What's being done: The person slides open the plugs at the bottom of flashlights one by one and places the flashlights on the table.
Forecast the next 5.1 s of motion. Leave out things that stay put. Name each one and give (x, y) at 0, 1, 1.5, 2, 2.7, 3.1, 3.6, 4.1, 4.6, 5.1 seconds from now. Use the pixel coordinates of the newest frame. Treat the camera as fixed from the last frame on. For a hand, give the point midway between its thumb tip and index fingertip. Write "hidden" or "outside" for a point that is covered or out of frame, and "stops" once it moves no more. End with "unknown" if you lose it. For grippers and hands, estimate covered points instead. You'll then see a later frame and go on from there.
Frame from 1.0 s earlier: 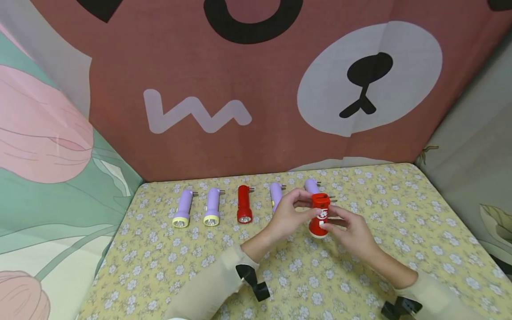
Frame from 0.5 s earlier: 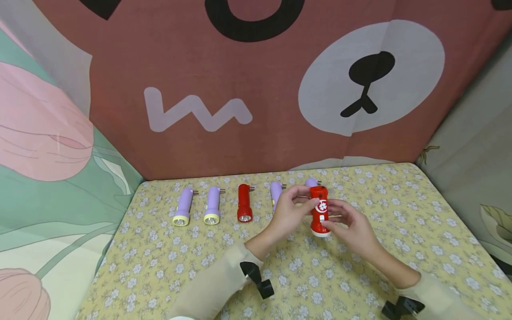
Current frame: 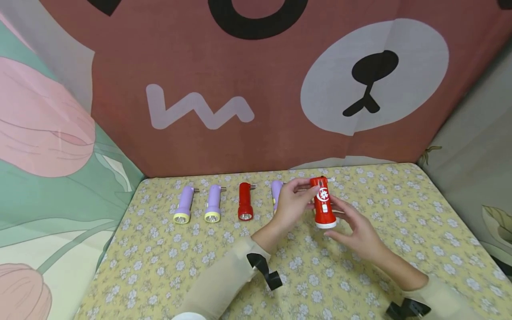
red flashlight with white rim and emblem: (322, 203) (331, 194) (339, 188) (348, 185) (354, 189) (355, 192) stops
left hand: (320, 185) (327, 185) (336, 179) (346, 178) (351, 185) (353, 188) stops
right hand: (329, 215) (338, 206) (348, 199) (356, 195) (361, 195) stops

